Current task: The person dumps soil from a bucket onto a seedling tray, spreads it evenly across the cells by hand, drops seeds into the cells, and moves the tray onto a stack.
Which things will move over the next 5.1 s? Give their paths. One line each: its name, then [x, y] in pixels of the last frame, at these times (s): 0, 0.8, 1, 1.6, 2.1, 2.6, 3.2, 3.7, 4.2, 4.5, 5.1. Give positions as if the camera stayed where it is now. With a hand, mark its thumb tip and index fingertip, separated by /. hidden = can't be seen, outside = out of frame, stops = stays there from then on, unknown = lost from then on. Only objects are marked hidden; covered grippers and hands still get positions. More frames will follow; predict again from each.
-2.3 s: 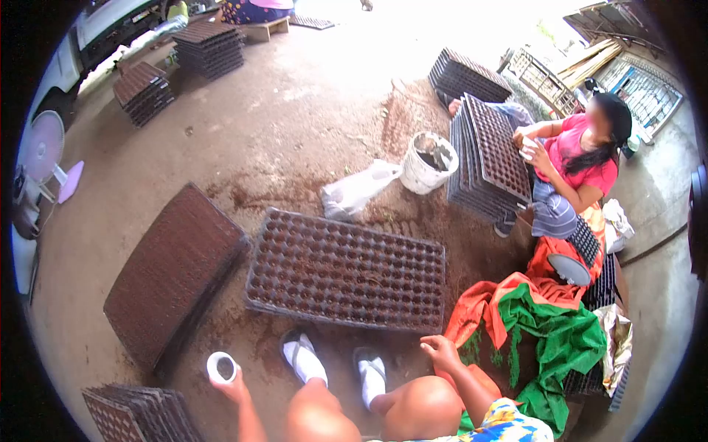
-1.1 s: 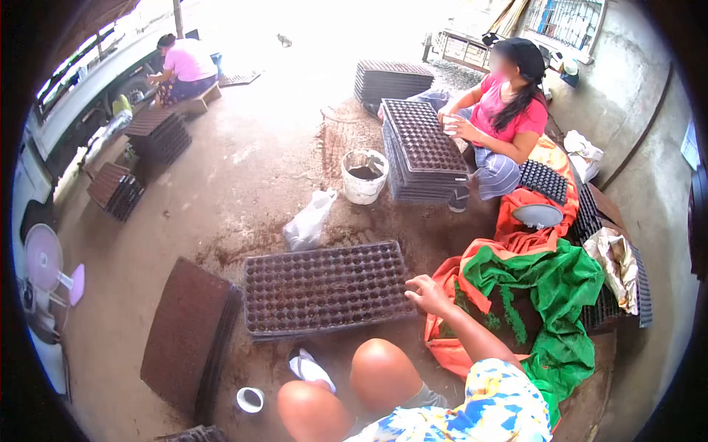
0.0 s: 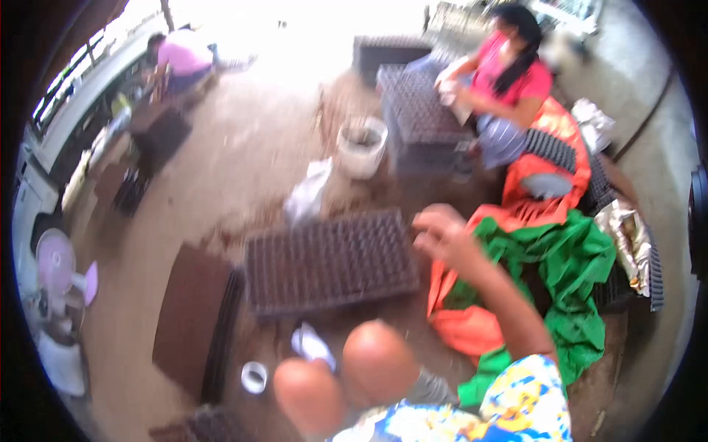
white plastic bucket: [361, 147] [361, 147] [361, 147] [361, 147] [371, 158] [338, 173] [312, 193] [302, 209] [276, 221] [258, 224] [271, 213]
right hand: [418, 243]/[421, 225] [402, 95]/[398, 76] [374, 118]/[373, 108] [366, 167]/[367, 147] [373, 183]/[371, 181] [354, 208]/[347, 201] [299, 203]/[298, 203] [288, 218]/[281, 217] [285, 217]/[274, 214] [302, 212]/[288, 218] [309, 212]/[311, 212]

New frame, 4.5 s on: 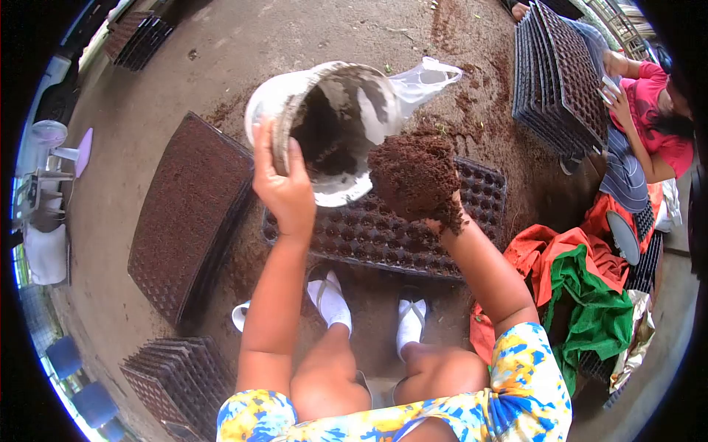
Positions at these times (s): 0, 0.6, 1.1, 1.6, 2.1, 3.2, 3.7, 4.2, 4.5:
white plastic bucket: [324, 131] [362, 120] [515, 119] [509, 127] stops
left hand: [290, 139]/[269, 119] [311, 127]/[287, 105] [336, 261]/[327, 235] [331, 303]/[328, 288] [307, 294]/[303, 281] [322, 312]/[319, 298] [321, 314]/[320, 301] stops
right hand: [418, 141]/[384, 137] [436, 149]/[424, 139] [529, 159]/[533, 153] [397, 199]/[412, 173] [328, 224]/[327, 189] [267, 239]/[258, 225] [265, 231]/[257, 217] [272, 278]/[255, 246] [276, 265]/[262, 228]

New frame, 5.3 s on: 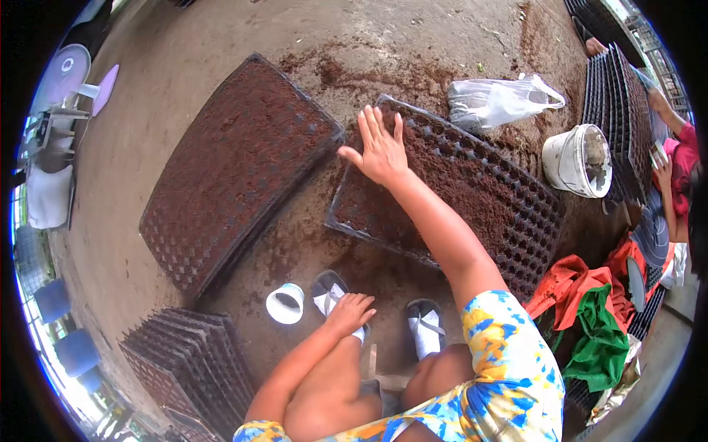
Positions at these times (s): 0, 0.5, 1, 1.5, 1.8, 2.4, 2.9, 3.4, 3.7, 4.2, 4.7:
right hand: [340, 152]/[364, 111] [358, 117]/[381, 91] [378, 235]/[381, 187] [410, 148]/[441, 115] [365, 152]/[360, 130] [346, 259]/[337, 216] [345, 151]/[373, 114] [419, 146]/[459, 127] [391, 125]/[424, 102] [338, 166]/[370, 129] [504, 211]/[519, 198]

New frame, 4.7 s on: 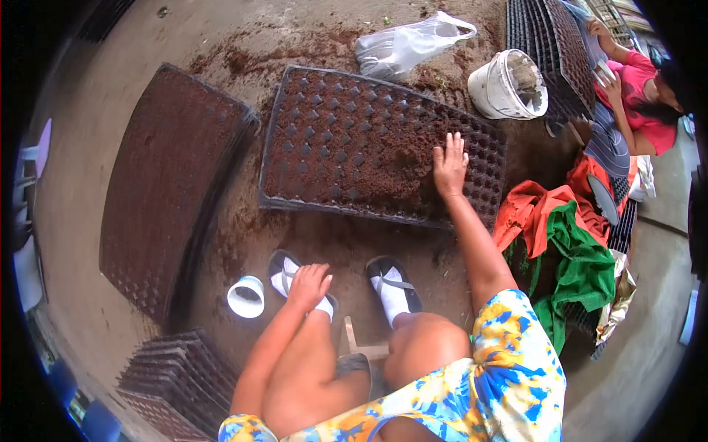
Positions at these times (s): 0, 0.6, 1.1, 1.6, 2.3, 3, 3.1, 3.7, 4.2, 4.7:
right hand: [436, 147]/[449, 132] [365, 205]/[364, 194] [296, 213]/[310, 163] [279, 156]/[299, 113] [383, 159]/[414, 129] [441, 172]/[455, 152] [432, 170]/[446, 149] [372, 209]/[379, 183] [339, 207]/[357, 165] [399, 198]/[425, 162]

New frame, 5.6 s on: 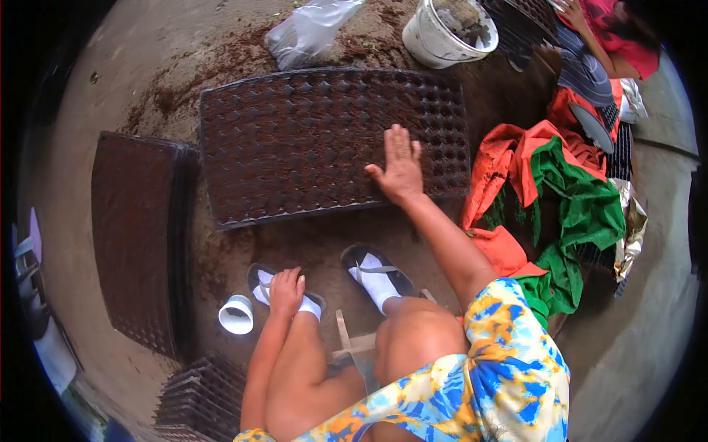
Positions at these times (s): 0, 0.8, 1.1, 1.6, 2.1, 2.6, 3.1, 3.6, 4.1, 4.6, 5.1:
right hand: [363, 168]/[389, 129] [389, 168]/[412, 132] [382, 177]/[403, 139] [416, 165]/[442, 134] [436, 122]/[468, 108] [321, 148]/[336, 103] [381, 152]/[401, 114] [379, 75]/[404, 51] [313, 200]/[297, 154] [519, 129]/[534, 123] [496, 228]/[500, 231]

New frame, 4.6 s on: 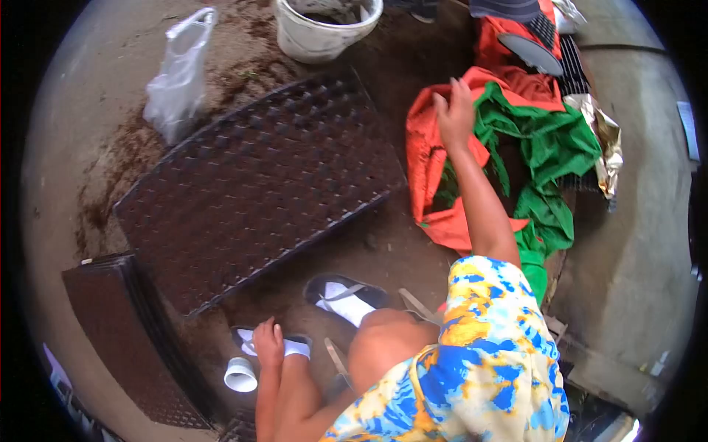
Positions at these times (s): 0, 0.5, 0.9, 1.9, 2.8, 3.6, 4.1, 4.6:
left hand: [277, 327]/[272, 319] [278, 326]/[273, 319] [277, 328]/[273, 321] [270, 338]/[264, 331] [274, 334]/[260, 322] [279, 334]/[260, 322] [276, 336]/[258, 322] [276, 336]/[254, 322]
right hand: [438, 95]/[455, 80] [456, 201]/[462, 201] [477, 198]/[488, 200] [466, 179]/[466, 173] [328, 132]/[387, 99] [330, 85]/[357, 59] [297, 84]/[322, 58] [223, 111]/[247, 70]

